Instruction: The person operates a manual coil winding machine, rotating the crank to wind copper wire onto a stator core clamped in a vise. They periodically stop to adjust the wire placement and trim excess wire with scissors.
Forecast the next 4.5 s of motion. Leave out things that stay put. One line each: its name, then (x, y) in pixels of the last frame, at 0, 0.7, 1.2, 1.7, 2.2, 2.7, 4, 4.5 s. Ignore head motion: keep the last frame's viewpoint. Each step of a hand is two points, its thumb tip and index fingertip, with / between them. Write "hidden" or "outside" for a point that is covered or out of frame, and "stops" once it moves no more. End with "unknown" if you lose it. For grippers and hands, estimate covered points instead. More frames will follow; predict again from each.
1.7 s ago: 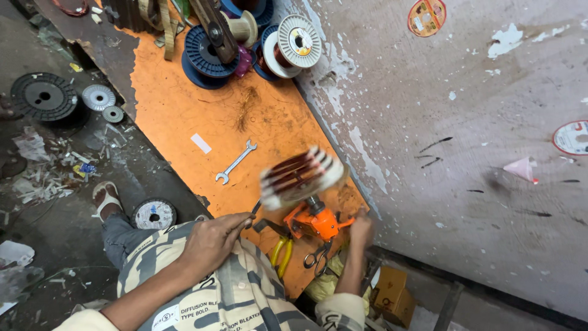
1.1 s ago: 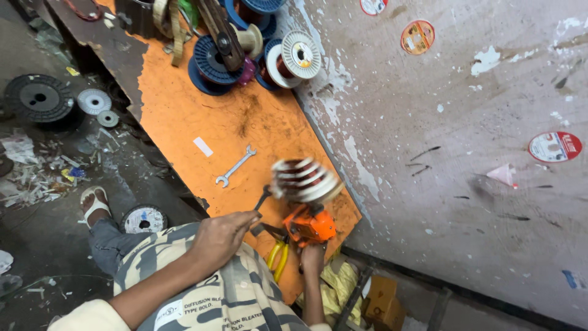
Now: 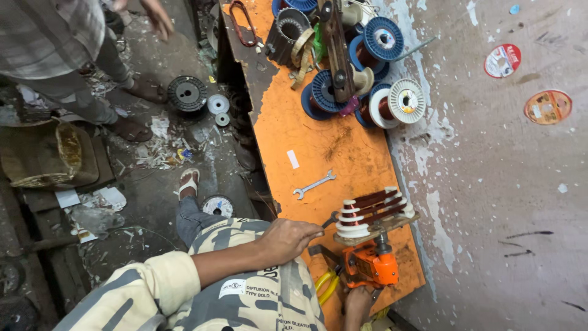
right hand: (361, 274)/(350, 281) (362, 278)/(349, 284) (370, 283)/(352, 282) (362, 277)/(358, 282) (360, 259)/(354, 257) (365, 261)/(358, 253) (359, 265)/(353, 267) (359, 261)/(352, 263)

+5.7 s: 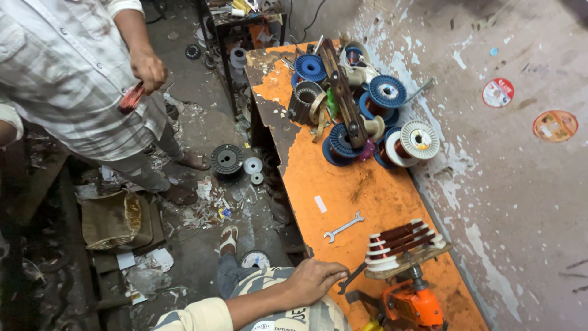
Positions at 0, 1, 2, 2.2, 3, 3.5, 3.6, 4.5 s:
orange winding machine crank handle: (404, 325) outside outside stops
right hand: (405, 310)/(396, 315) (403, 316)/(395, 322) (419, 321)/(408, 326) (418, 320)/(412, 317) (418, 319)/outside stops

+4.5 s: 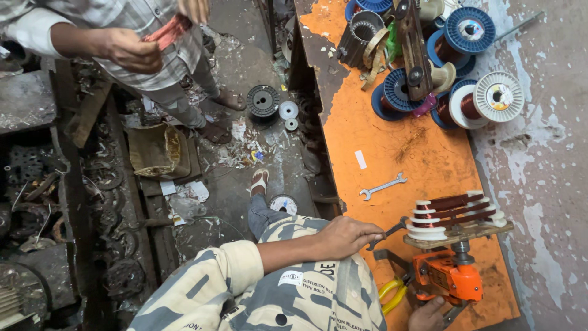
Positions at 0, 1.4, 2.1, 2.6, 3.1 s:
white stepped coil former with copper windings: (456, 219) (456, 219) (456, 219) (456, 219) (459, 231)
orange winding machine crank handle: (430, 297) (429, 297) (429, 293) (428, 294) (431, 311)
right hand: (445, 285)/(425, 291) (441, 287)/(428, 289) (434, 289)/(416, 299) (432, 291)/(417, 303) (423, 301)/(412, 312)

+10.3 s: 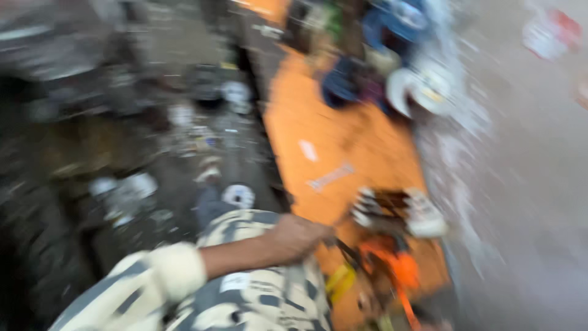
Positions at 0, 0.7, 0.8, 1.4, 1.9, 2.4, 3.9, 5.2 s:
white stepped coil former with copper windings: (386, 211) (385, 209) (388, 216) (377, 223) (384, 222) (394, 219) (386, 217) (401, 224)
orange winding machine crank handle: (409, 301) (416, 297) (418, 304) (421, 297) (412, 282) (394, 287) (374, 260) (374, 260)
left hand: (316, 241)/(330, 235) (322, 243)/(336, 233) (316, 246)/(333, 235) (312, 243)/(332, 233) (317, 245)/(337, 234) (330, 241)/(350, 227) (302, 214)/(315, 201) (381, 245)/(386, 230)

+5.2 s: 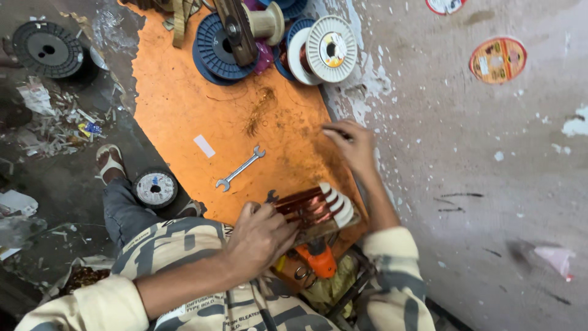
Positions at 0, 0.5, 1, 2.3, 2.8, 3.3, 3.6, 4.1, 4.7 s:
white stepped coil former with copper windings: (312, 211) (311, 217) (311, 205) (311, 197) (312, 198) (311, 195) (310, 193) (303, 188) (301, 204)
left hand: (294, 238)/(298, 222) (291, 246)/(295, 229) (290, 224)/(296, 215) (290, 217)/(292, 208) (303, 219)/(295, 219) (304, 224)/(297, 221) (299, 222)/(298, 216) (293, 223)/(300, 210) (275, 213)/(292, 205)
right hand: (325, 134)/(324, 127) (282, 123)/(282, 118) (321, 126)/(322, 116) outside (346, 213)/(338, 202) (337, 216)/(320, 202) (332, 214)/(316, 200) (317, 214)/(307, 198) (311, 222)/(311, 213)

